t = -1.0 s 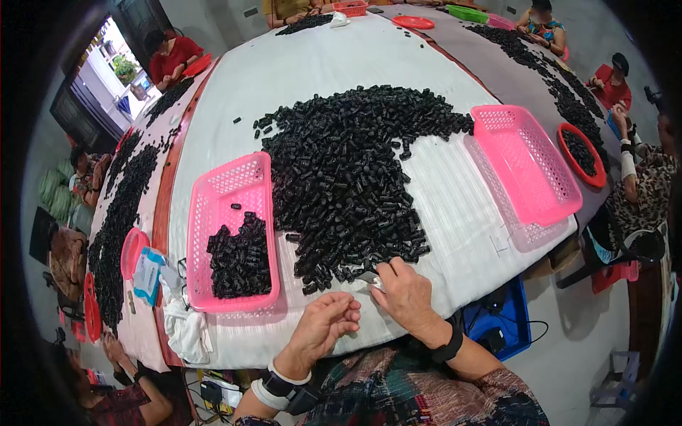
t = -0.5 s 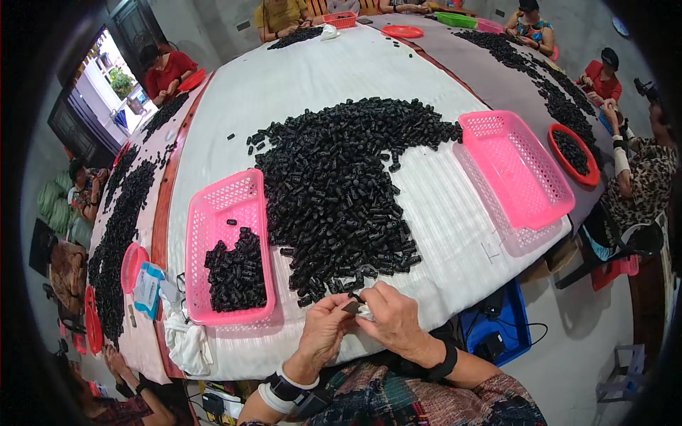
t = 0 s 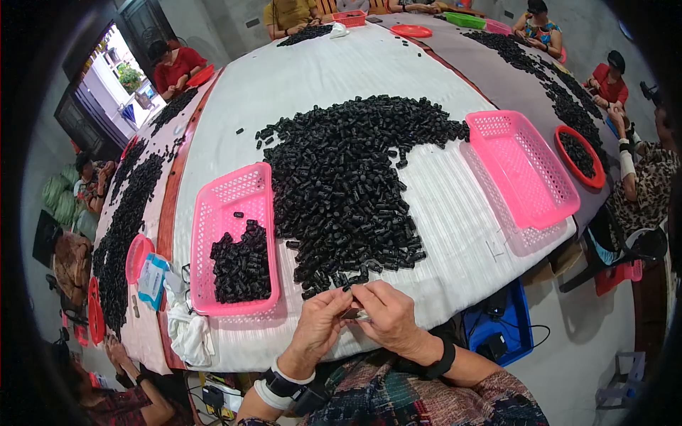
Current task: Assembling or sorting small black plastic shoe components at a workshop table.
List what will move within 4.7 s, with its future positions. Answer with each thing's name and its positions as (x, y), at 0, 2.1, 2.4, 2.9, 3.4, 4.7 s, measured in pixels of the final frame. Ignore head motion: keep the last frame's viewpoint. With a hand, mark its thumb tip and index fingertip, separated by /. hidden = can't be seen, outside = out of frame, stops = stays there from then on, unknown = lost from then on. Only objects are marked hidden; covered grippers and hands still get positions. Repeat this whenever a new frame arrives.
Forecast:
small metal blade with white wrapped handle: (354, 314) (363, 323) (363, 323) (362, 326) (364, 306) (354, 314)
left hand: (342, 293)/(349, 296) (344, 301)/(355, 301) (343, 300)/(353, 301) (343, 302)/(351, 307) stops
right hand: (357, 311)/(356, 289) (360, 316)/(361, 298) (358, 315)/(357, 296) (356, 318)/(359, 303) (371, 303)/(368, 309) (360, 312)/(365, 315)

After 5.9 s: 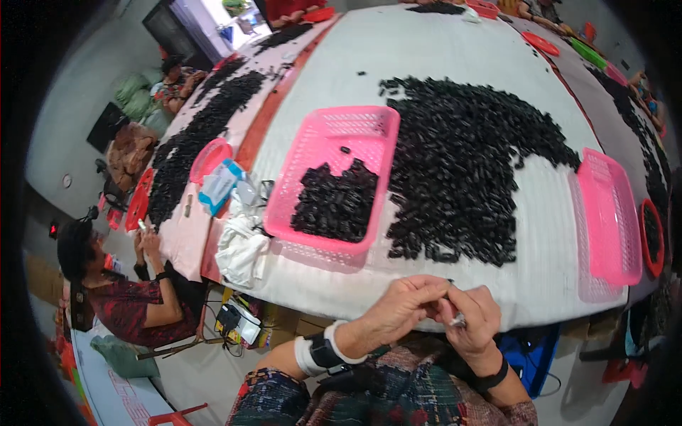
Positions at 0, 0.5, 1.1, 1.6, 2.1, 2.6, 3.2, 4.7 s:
small metal blade with white wrapped handle: (456, 321) (447, 293) (440, 294) (460, 298) (438, 326) (446, 318) (436, 299) (442, 317)
small black plastic piece: (449, 285) (439, 300) (435, 300) (432, 289) (439, 288) (430, 296) (430, 307) (434, 287)
left hand: (440, 285)/(451, 293) (434, 290)/(440, 295) (432, 288)/(436, 294) (428, 282)/(433, 287) (430, 285)/(439, 290) (422, 288)/(429, 294) (424, 296)/(431, 300) (423, 283)/(433, 290)
right hand: (445, 300)/(453, 288) (454, 293)/(448, 295) (446, 295)/(450, 302) (455, 299)/(455, 305) (436, 306)/(447, 291) (435, 315)/(445, 303) (441, 302)/(441, 304) (431, 300)/(443, 288)

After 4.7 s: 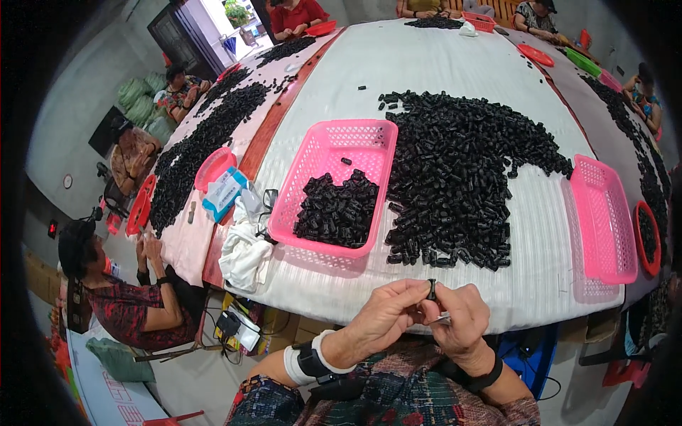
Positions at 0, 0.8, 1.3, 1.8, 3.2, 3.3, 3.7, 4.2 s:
small metal blade with white wrapped handle: (440, 317) (432, 274) (446, 289) (464, 307) (444, 293) stops
small black plastic piece: hidden (452, 260) (426, 298) (437, 303) (434, 294) stops
left hand: (421, 286)/(431, 293) (350, 235)/(356, 238) (419, 284)/(426, 288) (426, 302)/(432, 303) (426, 289)/(436, 294) stops
right hand: (429, 302)/(440, 290) (440, 287)/(444, 261) (438, 306)/(439, 293) (442, 307)/(442, 295) (449, 295)/(446, 295) (447, 294)/(445, 295) (442, 295)/(445, 300) (442, 297)/(445, 304)

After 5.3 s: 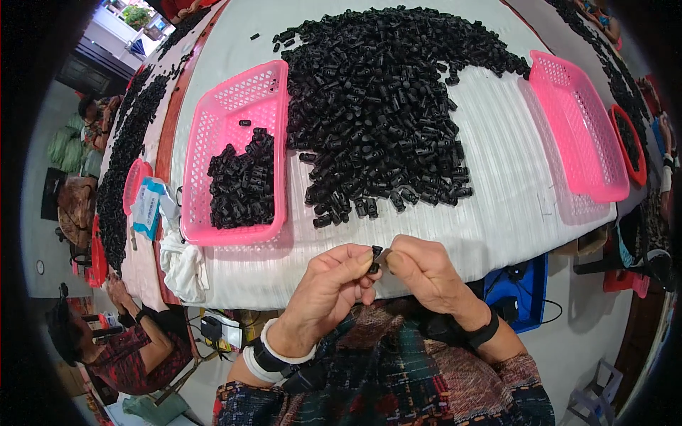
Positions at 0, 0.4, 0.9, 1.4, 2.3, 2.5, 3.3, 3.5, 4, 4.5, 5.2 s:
small metal blade with white wrapped handle: (384, 258) (377, 253) (378, 255) (404, 246) (386, 305) (391, 314) (407, 231) (397, 215) (394, 233) (415, 263) (421, 269)
small black plastic piece: (375, 259) (374, 264) (375, 264) (374, 257) (372, 256) (360, 255) hidden hidden hidden hidden hidden
small black plastic piece: hidden hidden hidden hidden hidden hidden hidden (419, 193) (401, 224) (392, 255) (393, 252)
left hand: (364, 254)/(374, 256) (362, 258)/(374, 259) (366, 258)/(376, 261) (365, 255)/(376, 257) (359, 253)/(376, 260) (348, 254)/(359, 260) (318, 220)/(331, 212) (335, 227)/(349, 223) (360, 228)/(370, 228) (376, 250)/(386, 244) (381, 250)/(400, 249)
right hand: (388, 260)/(392, 266) (383, 255)/(390, 258) (384, 255)/(394, 262) (402, 255)/(405, 256) (381, 279)/(381, 266) (389, 292)/(386, 285) (416, 240)/(413, 205) (414, 224)/(411, 194) (413, 231)/(414, 226) (396, 265)/(393, 243) (392, 268)/(398, 233)

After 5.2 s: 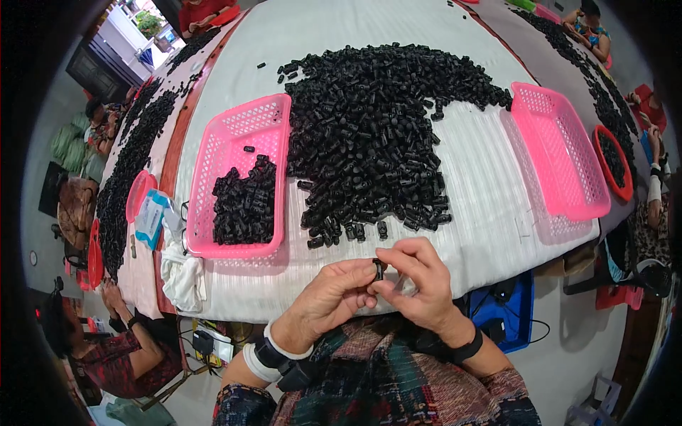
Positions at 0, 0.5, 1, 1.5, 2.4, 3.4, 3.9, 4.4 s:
small metal blade with white wrapped handle: (403, 284) (399, 313) (397, 314) (378, 277) (366, 277) (391, 292) (383, 310) (375, 280)
small black plastic piece: (378, 269) (378, 272) (375, 274) (367, 283) (364, 278) (367, 285) (363, 274) (357, 281)
left hand: (368, 268)/(384, 268) (368, 272)/(384, 270) (364, 274)/(379, 268) (355, 279)/(371, 275) (356, 272)/(371, 272) (354, 279)/(373, 284) (353, 273)/(369, 272) (348, 277)/(361, 278)
right hand: (377, 284)/(382, 252) (379, 289)/(386, 272) (376, 290)/(383, 273) (384, 277)/(382, 280) (372, 275)/(381, 282) (367, 305)/(361, 269) (368, 290)/(368, 271) (373, 291)/(376, 283)

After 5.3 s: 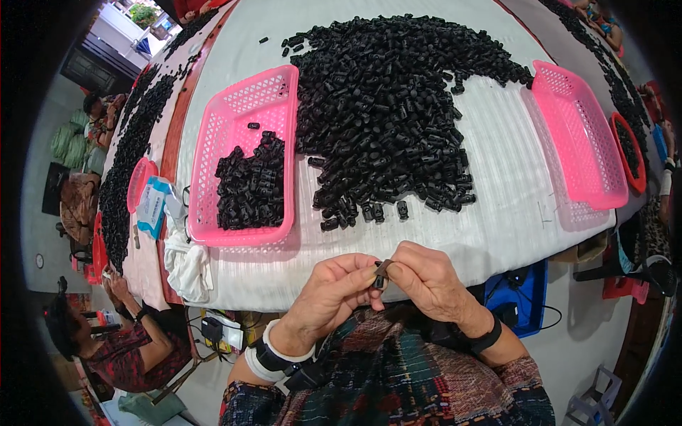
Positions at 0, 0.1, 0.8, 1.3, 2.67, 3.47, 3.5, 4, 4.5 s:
small metal blade with white wrapped handle: (384, 267) (381, 268) (426, 282) (423, 287) (414, 249) (398, 219) (398, 222) (400, 268) (403, 266)
small black plastic piece: (379, 276) (379, 273) (400, 273) (401, 276) hidden hidden hidden hidden hidden
small black plastic piece: (403, 210) (403, 210) (403, 210) (403, 210) (403, 210) hidden hidden hidden (392, 246)
left hand: (369, 269)/(382, 271) (370, 265)/(382, 267) (389, 265)/(403, 273) (389, 266)/(405, 274) (278, 210)/(310, 213) (355, 251)/(370, 251) (357, 251)/(371, 250) (386, 257)/(391, 251) (380, 243)/(395, 246)
right hand: (390, 270)/(392, 272) (388, 271)/(392, 274) (391, 294)/(390, 257) (394, 290)/(390, 259) (416, 257)/(420, 236) (410, 232)/(409, 212) (410, 233)/(410, 214) (393, 273)/(390, 253) (397, 270)/(400, 234)

